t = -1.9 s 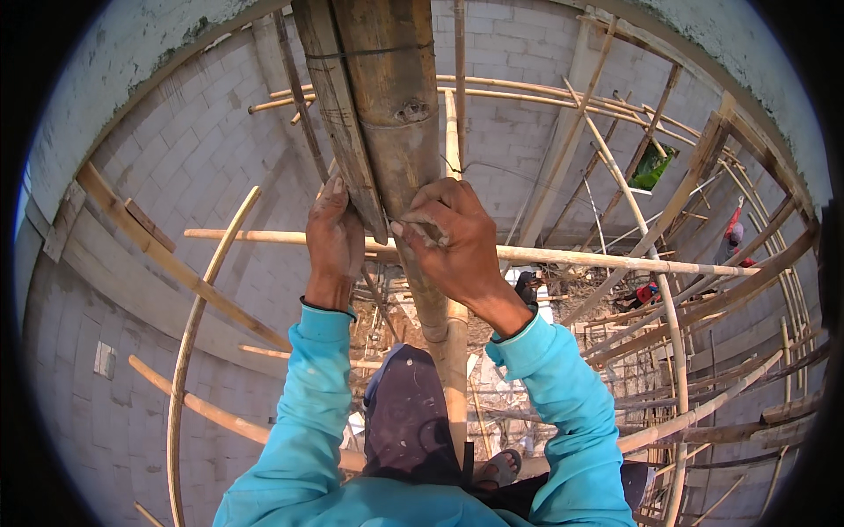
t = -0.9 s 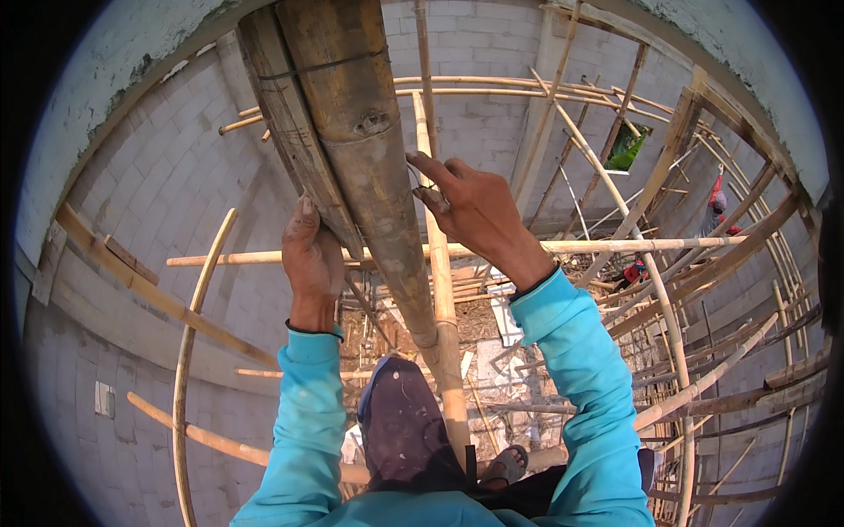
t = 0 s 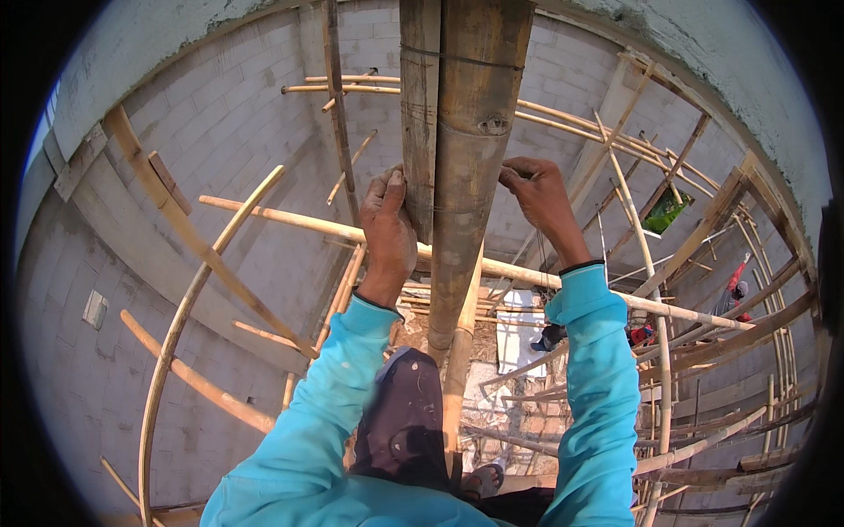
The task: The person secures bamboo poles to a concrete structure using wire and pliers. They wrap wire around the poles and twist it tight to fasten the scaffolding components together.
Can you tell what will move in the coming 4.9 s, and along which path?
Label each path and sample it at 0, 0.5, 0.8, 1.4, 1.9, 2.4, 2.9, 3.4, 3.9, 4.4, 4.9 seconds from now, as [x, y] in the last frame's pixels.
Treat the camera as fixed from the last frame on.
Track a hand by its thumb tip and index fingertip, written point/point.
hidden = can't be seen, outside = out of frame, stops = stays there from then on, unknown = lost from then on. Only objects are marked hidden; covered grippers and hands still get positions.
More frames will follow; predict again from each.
thin metal tie wire: [500, 166] [505, 167] [507, 177] [503, 166] [498, 176] [503, 179] [507, 183] [510, 186] [502, 195] [492, 198] [485, 186]
left hand: [396, 172]/[409, 160] [397, 179]/[409, 176] [396, 188]/[404, 180] [425, 204]/[432, 204] [441, 202]/[438, 204] [413, 186]/[407, 171] [404, 182]/[405, 170] [436, 198]/[439, 198] [456, 240]/[466, 232] [507, 198]/[525, 188] [478, 200]/[494, 201]
right hand: [497, 170]/[497, 167] [494, 162]/[488, 157] [507, 162]/[505, 162] [505, 160]/[496, 169] [506, 175]/[500, 186] [478, 135]/[466, 141] [485, 156]/[491, 165] [539, 173]/[530, 181] [545, 182]/[536, 190] [549, 190]/[537, 197] [511, 157]/[515, 160]

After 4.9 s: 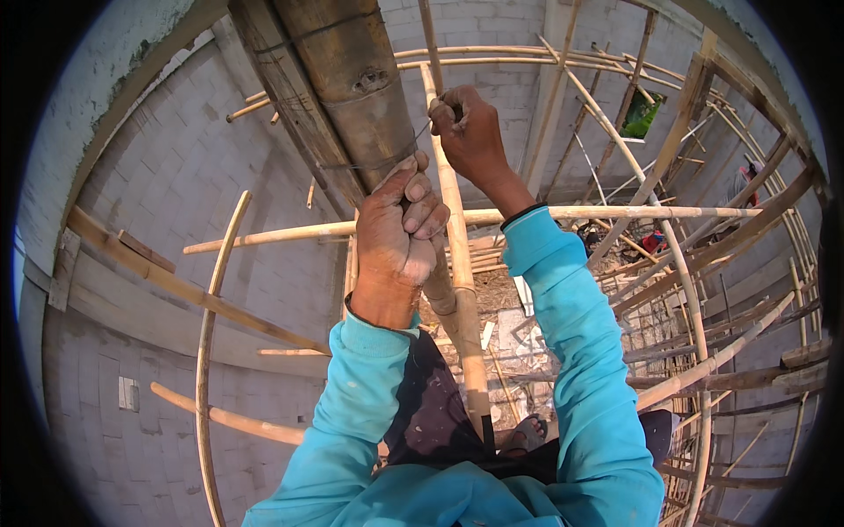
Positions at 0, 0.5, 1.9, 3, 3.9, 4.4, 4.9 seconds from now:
thin metal tie wire: [410, 145] [360, 167] hidden [417, 143] stops
black-handled pliers: hidden hidden hidden hidden [454, 396] [541, 233] [552, 129]
left hand: [404, 162]/[423, 157] [419, 122]/[432, 114] [374, 133]/[358, 106] [374, 166]/[358, 123] [402, 168]/[298, 154] [415, 166]/[315, 155] [417, 159]/[312, 153]
right hand: [434, 106]/[440, 107] [431, 150]/[432, 156] [425, 117]/[441, 144] [466, 429]/[469, 417] [471, 431]/[475, 416] [565, 281]/[559, 229] [543, 149]/[527, 104]

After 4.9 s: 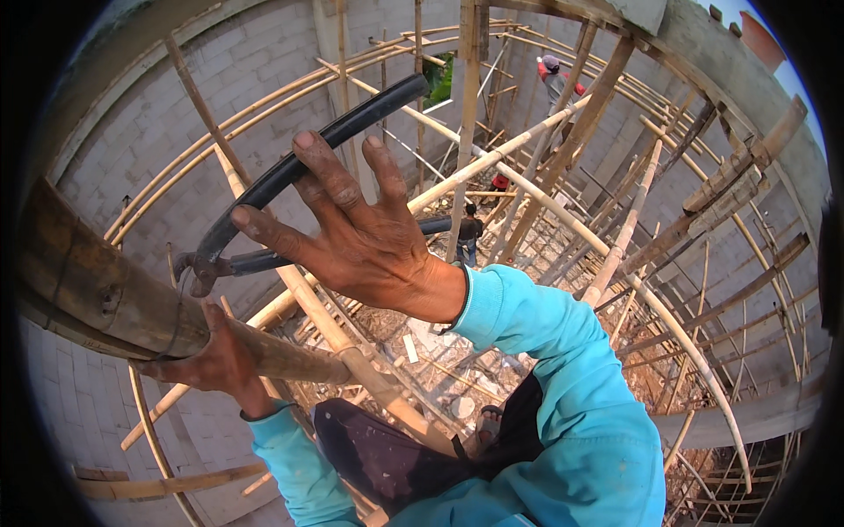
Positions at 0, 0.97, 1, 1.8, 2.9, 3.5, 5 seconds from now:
thin metal tie wire: [179, 296] [179, 296] [179, 296] [186, 308] [199, 302] [194, 307] [201, 301]
black-handled pliers: [283, 211] [265, 250] [267, 251] [260, 254] [279, 276] [281, 276] [279, 261]
right hand: [289, 233]/[240, 210] [300, 235]/[247, 231] [302, 236]/[251, 231] [321, 242]/[296, 218] [341, 277]/[301, 240] [335, 275]/[319, 239] [342, 244]/[292, 223]

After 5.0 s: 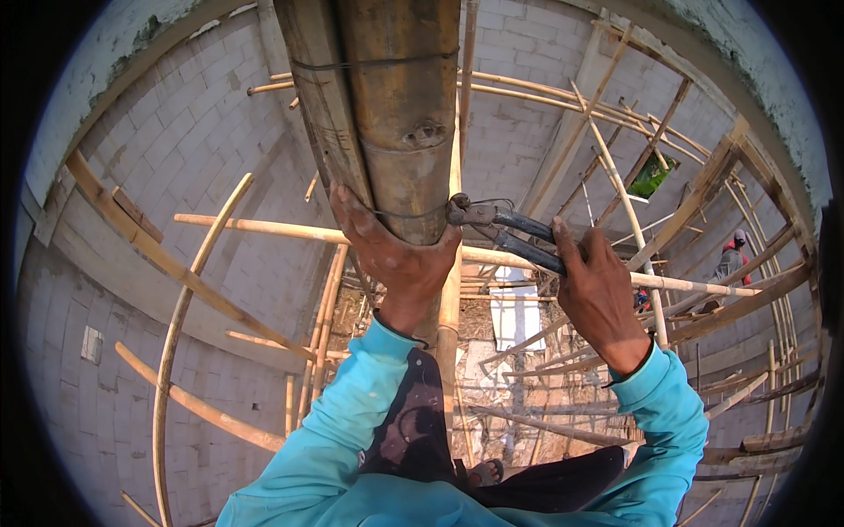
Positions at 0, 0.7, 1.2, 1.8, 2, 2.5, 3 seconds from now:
thin metal tie wire: [446, 206] [438, 204] [438, 206] [429, 208] [437, 200] [450, 201] [440, 201]
black-handled pliers: [520, 235] [511, 236] [508, 242] [485, 236] [514, 269] [532, 231] [505, 253]
right hand: [573, 267]/[558, 221] [570, 268]/[551, 216] [545, 273]/[550, 244] [497, 267]/[514, 258] [509, 305]/[519, 311] [564, 271]/[581, 234] [526, 276]/[528, 297]

